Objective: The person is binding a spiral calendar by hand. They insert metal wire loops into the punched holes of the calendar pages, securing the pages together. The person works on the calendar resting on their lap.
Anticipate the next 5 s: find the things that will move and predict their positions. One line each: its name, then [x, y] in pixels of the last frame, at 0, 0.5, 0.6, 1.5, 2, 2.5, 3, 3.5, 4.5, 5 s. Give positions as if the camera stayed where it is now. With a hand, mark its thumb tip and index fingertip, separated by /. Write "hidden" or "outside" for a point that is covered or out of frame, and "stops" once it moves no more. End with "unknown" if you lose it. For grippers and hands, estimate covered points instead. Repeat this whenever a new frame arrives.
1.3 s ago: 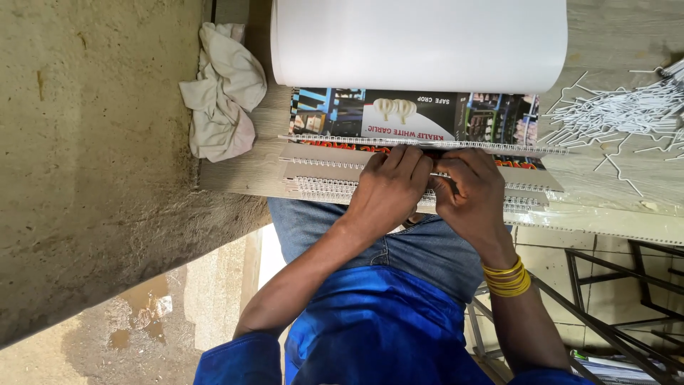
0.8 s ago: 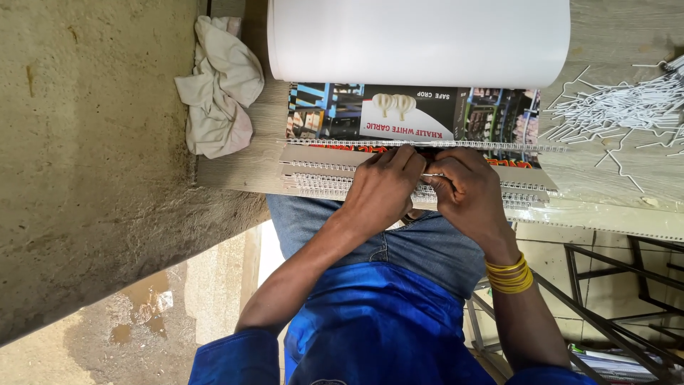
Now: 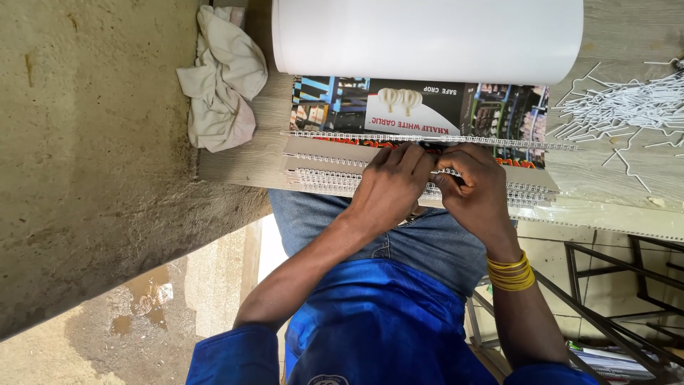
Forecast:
white wire hanger hook: [437, 172] [436, 171] [436, 172] [431, 170] [424, 149] [440, 122] [424, 146] stops
white wire hanger hook: [627, 171] [627, 171] [627, 171] [627, 171] [627, 171] [634, 176] [557, 179] [454, 182] [435, 179] [445, 178]
spiral-bound calendar with cardboard back: [421, 167] [422, 165] [422, 167] [424, 166] [418, 147] [428, 122] [421, 121] stops
spiral-bound calendar with cardboard back: hidden hidden hidden [429, 182] [429, 182] [429, 182] [429, 182] [426, 176] [411, 174] [410, 175]
left hand: [414, 169]/[423, 165] [415, 165]/[422, 166] [418, 166]/[425, 167] [432, 165]/[416, 160] [434, 188]/[433, 173] [434, 178]/[446, 142] [402, 192]/[419, 171] [389, 175]/[400, 168] [394, 167]/[393, 176] [393, 167]/[391, 174]
right hand: [431, 169]/[435, 168] [441, 170]/[444, 166] [444, 172]/[444, 167] [448, 168]/[457, 164] [525, 147]/[527, 150] [645, 180]/[645, 185] [531, 212]/[527, 215] [463, 176]/[461, 174] [456, 185]/[454, 186] [462, 181]/[460, 183]

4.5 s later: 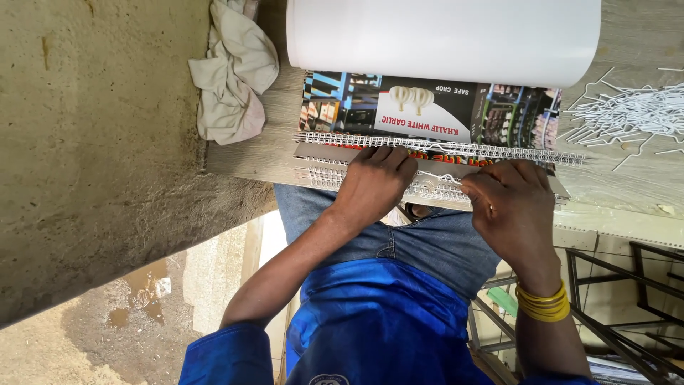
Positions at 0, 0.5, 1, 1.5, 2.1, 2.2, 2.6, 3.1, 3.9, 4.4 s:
white wire hanger hook: [447, 178] [457, 176] [434, 177] [445, 172] [415, 166] [414, 169] [445, 179] stops
left hand: [405, 164]/[404, 173] [404, 164]/[402, 171] [376, 159]/[380, 165] [370, 160]/[376, 165] [373, 164]/[381, 168] [373, 161]/[382, 165] [432, 175]/[434, 172] [426, 182]/[432, 174] [426, 189]/[433, 175] [423, 171]/[433, 171]
right hand: [467, 185]/[465, 185] [473, 180]/[471, 182] [450, 177]/[447, 180] [457, 176]/[454, 176] [423, 171]/[419, 169] [421, 171]/[423, 162] [438, 174]/[444, 169] stops

